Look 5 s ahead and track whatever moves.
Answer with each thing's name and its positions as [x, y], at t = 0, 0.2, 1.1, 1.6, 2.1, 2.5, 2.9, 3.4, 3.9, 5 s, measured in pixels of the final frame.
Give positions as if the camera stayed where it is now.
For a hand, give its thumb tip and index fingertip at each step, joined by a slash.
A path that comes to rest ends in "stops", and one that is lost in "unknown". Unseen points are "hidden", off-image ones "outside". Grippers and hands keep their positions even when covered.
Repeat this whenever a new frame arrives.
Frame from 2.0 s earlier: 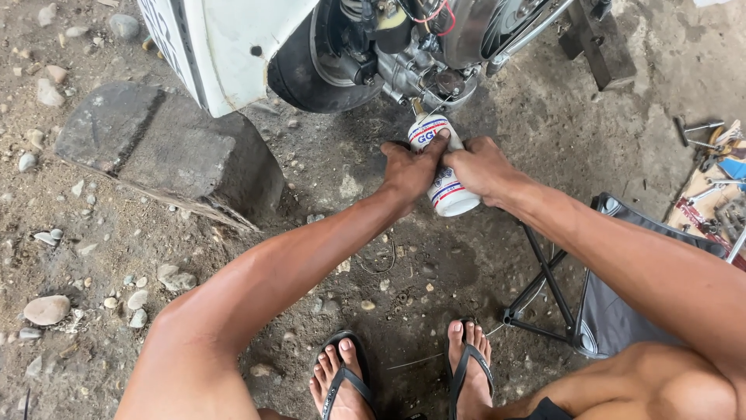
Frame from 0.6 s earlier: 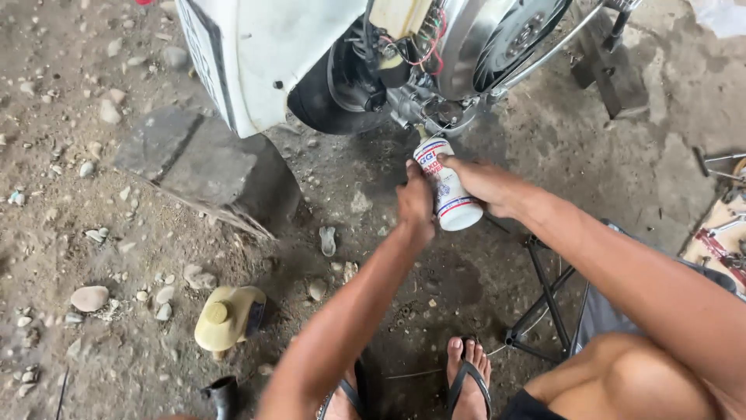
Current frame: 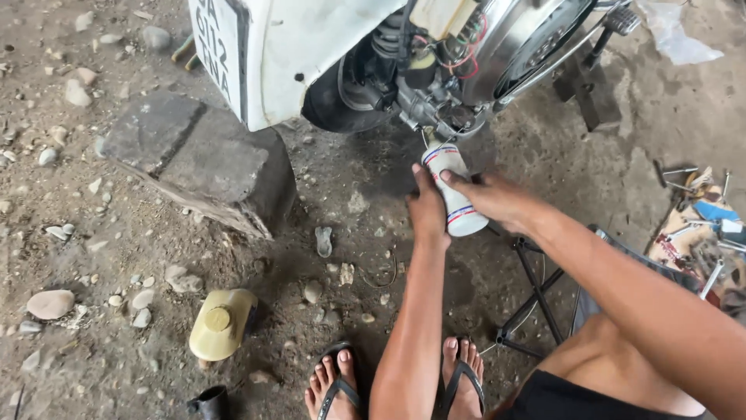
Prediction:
left hand: [419, 156]/[431, 184] [436, 138]/[415, 184] [451, 155]/[424, 183] [450, 155]/[426, 179] [450, 156]/[427, 180] [450, 156]/[425, 181] [454, 144]/[420, 184] [448, 141]/[409, 185] [449, 151]/[416, 178] [444, 154]/[425, 174]
right hand: [430, 171]/[452, 188] [434, 175]/[455, 189] [460, 185]/[470, 188] [461, 184]/[466, 189] [466, 185]/[466, 189] [471, 184]/[470, 187] [469, 160]/[470, 177] [442, 171]/[458, 186] [447, 178]/[461, 183] [456, 179]/[465, 185]

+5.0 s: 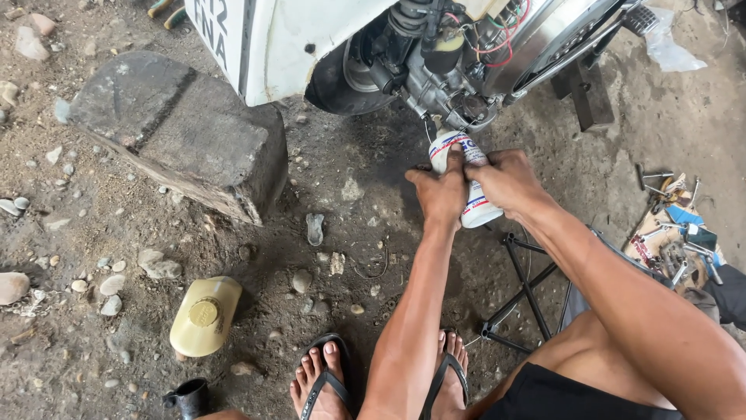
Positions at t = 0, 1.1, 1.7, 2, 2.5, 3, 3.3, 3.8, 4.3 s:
left hand: [455, 148]/[431, 168] [473, 133]/[421, 174] [466, 146]/[425, 170] [464, 149]/[432, 169] [468, 147]/[429, 170] [462, 148]/[429, 170] [461, 148]/[432, 169] [460, 144]/[426, 174] [470, 144]/[425, 170]
right hand: [463, 175]/[471, 182] [454, 166]/[460, 180] [457, 171]/[468, 174] [461, 173]/[472, 171] [459, 174]/[468, 171] [463, 173]/[472, 169] [464, 171]/[470, 168] [465, 168]/[474, 173] [468, 147]/[462, 166]

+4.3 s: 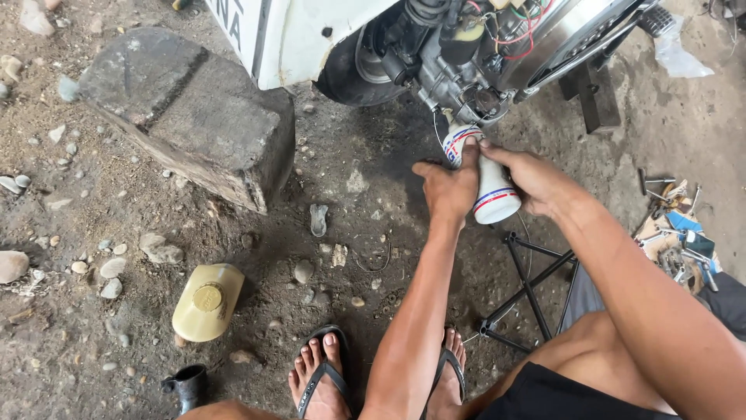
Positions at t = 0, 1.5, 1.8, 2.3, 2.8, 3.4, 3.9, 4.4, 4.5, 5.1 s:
left hand: [482, 137]/[433, 164] [473, 136]/[429, 162] [474, 135]/[428, 162] [473, 133]/[432, 163] [476, 133]/[429, 165] [473, 134]/[427, 165] [469, 128]/[427, 162] [497, 139]/[443, 164] [494, 134]/[443, 163] [487, 138]/[437, 164]
right hand: [478, 142]/[470, 161] [480, 174]/[488, 178] [483, 173]/[487, 175] [484, 170]/[487, 175] [487, 173]/[488, 176] [488, 176]/[485, 176] [491, 133]/[490, 158] [476, 167]/[474, 175] [473, 166]/[475, 177] [473, 166]/[483, 182]

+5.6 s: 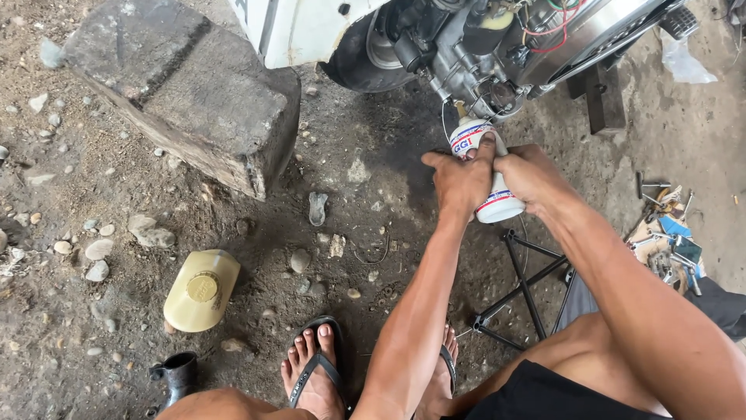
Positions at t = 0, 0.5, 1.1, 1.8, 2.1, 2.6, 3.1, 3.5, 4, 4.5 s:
left hand: [498, 140]/[442, 160] [495, 139]/[444, 159] [498, 138]/[447, 159] [496, 138]/[453, 163] [514, 137]/[443, 160] [496, 135]/[457, 155] [499, 136]/[444, 156] [499, 140]/[445, 156] [492, 137]/[448, 158] [495, 138]/[453, 158]
right hand: [481, 167]/[489, 173] [492, 171]/[493, 171] [495, 173]/[491, 170] [489, 159]/[490, 166] [512, 152]/[504, 160] [497, 148]/[486, 165] [483, 158]/[487, 172] [493, 171]/[494, 178] [496, 174]/[495, 170] [498, 174]/[495, 171]

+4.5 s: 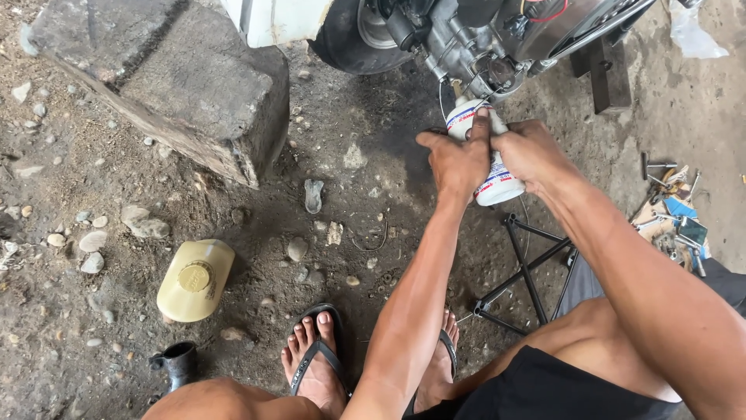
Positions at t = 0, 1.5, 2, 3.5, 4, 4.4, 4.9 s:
left hand: [492, 117]/[450, 139] [493, 105]/[460, 132] [492, 97]/[461, 135] [469, 100]/[458, 137] stops
right hand: [497, 156]/[494, 153] [476, 121]/[489, 123] [462, 127]/[475, 131] [481, 135]/[493, 143] [478, 136]/[492, 140] [476, 137]/[490, 139] [472, 141]/[487, 142]

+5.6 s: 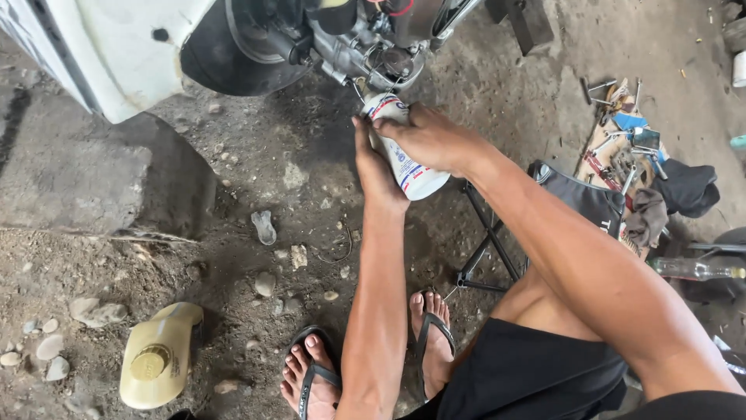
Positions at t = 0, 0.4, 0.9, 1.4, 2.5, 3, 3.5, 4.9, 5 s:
left hand: [358, 114]/[398, 105] [360, 109]/[405, 100] [378, 100]/[397, 100] [396, 100]/[392, 127] [381, 111]/[375, 144] [381, 108]/[374, 145] [354, 104]/[370, 140] [339, 98]/[378, 132] [342, 98]/[378, 133]
right hand: [369, 129]/[397, 132] [371, 118]/[399, 113] [370, 119]/[393, 118] [365, 121]/[384, 124] [373, 134]/[402, 134] [377, 134]/[406, 132] [365, 127]/[397, 135] [372, 118]/[410, 147] [372, 118]/[410, 148]

